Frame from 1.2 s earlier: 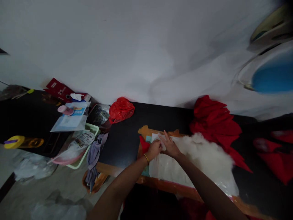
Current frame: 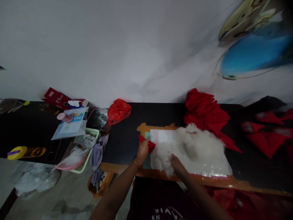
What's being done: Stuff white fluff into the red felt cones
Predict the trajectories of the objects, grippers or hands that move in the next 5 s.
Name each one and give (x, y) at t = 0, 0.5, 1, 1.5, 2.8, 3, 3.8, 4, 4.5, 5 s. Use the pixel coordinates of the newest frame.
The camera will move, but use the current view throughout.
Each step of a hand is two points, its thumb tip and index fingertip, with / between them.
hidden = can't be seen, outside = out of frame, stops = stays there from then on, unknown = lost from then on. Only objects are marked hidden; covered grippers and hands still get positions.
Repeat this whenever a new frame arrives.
red felt cone: (148, 144) (147, 144) (149, 145) (157, 143) (147, 132) (149, 133) (159, 142) (162, 146) stops
wad of white fluff: (165, 160) (167, 154) (160, 154) (164, 157) (158, 136) (160, 140) hidden hidden hidden hidden
left hand: (146, 145)/(150, 140) (147, 151)/(151, 145) (155, 147)/(157, 147) (165, 152)/(167, 152) (150, 127)/(151, 126) unknown
right hand: (165, 158)/(163, 158) (168, 154)/(166, 154) (160, 152)/(159, 152) (160, 157)/(160, 159) (159, 141)/(161, 129) (164, 144)/(160, 137) (161, 151)/(153, 146) (162, 148)/(157, 141) (164, 149)/(157, 147) (164, 152)/(156, 150)

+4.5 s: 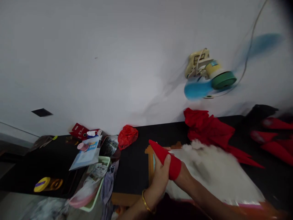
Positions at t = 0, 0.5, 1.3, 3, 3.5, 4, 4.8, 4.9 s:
red felt cone: (166, 159) (165, 159) (165, 161) (159, 158) (163, 158) (165, 158) (160, 157) (158, 158)
wad of white fluff: hidden hidden hidden (164, 166) hidden hidden (172, 168) (169, 166)
left hand: (168, 153)/(157, 145) (158, 148)/(157, 145) (161, 152)/(164, 153) (156, 152)/(161, 154) (163, 156)/(166, 153) (165, 160)/(164, 155) (167, 160)/(163, 156) (164, 159)/(161, 155)

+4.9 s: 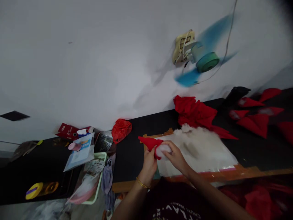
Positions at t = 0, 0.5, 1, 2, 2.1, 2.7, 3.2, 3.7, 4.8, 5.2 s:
red felt cone: (152, 145) (148, 147) (152, 146) (158, 145) (158, 145) (159, 145) (158, 148) (163, 150) (160, 147) (159, 146)
wad of white fluff: (163, 150) (156, 152) (156, 150) (157, 147) (158, 147) (161, 148) (157, 147) (164, 151) (160, 148) (160, 147)
right hand: (164, 152)/(161, 145) (162, 151)/(163, 152) (162, 145)/(161, 134) (162, 148)/(161, 149) (163, 146)/(162, 148) (164, 146)/(163, 142) (161, 147)/(161, 149) (167, 148)/(165, 146) (165, 149)/(162, 142) (163, 144)/(160, 139)

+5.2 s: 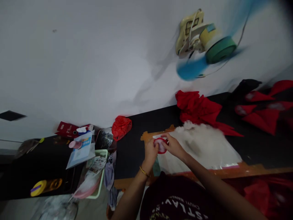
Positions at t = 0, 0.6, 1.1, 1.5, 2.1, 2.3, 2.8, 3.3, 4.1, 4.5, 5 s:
red felt cone: (160, 145) (162, 146) (161, 145) (165, 151) (165, 144) (164, 143) (165, 143) (166, 145) (162, 145) (164, 146) (167, 147)
wad of white fluff: (161, 146) (162, 147) (162, 146) (165, 153) (166, 151) (164, 152) (166, 154) (166, 153) (163, 151) (166, 151) (169, 151)
left hand: (156, 144)/(159, 142) (157, 145)/(159, 141) (157, 142)/(159, 143) (162, 148)/(163, 144) (160, 148)/(163, 140) (157, 148)/(161, 141) (158, 149)/(163, 140) (161, 153)/(165, 143) (158, 148)/(158, 142) (163, 149)/(160, 138) (164, 149)/(164, 142)
right hand: (164, 143)/(161, 138) (167, 142)/(164, 141) (165, 142)/(164, 139) (166, 145)/(162, 145) (168, 147)/(164, 143) (168, 148)/(164, 141) (169, 149)/(164, 143) (171, 150)/(163, 143) (170, 151)/(165, 144) (166, 152)/(162, 139) (170, 148)/(162, 140)

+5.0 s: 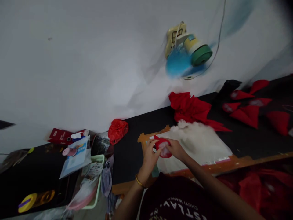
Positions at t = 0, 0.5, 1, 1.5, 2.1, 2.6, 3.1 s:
red felt cone: (163, 145) (160, 142) (157, 143) (160, 145) (154, 145) (154, 143) hidden
wad of white fluff: (165, 149) (164, 148) hidden hidden (155, 147) (157, 148) hidden
left hand: (160, 148)/(160, 141) (158, 147)/(157, 142) (150, 135)/(157, 135) (152, 138)/(158, 137) (147, 138)/(152, 139) (153, 138)/(157, 142) unknown
right hand: (166, 146)/(158, 139) (166, 142)/(164, 140) (168, 146)/(167, 142) (162, 145)/(163, 138) (165, 148)/(165, 147) (161, 153)/(156, 152) (161, 152)/(157, 150)

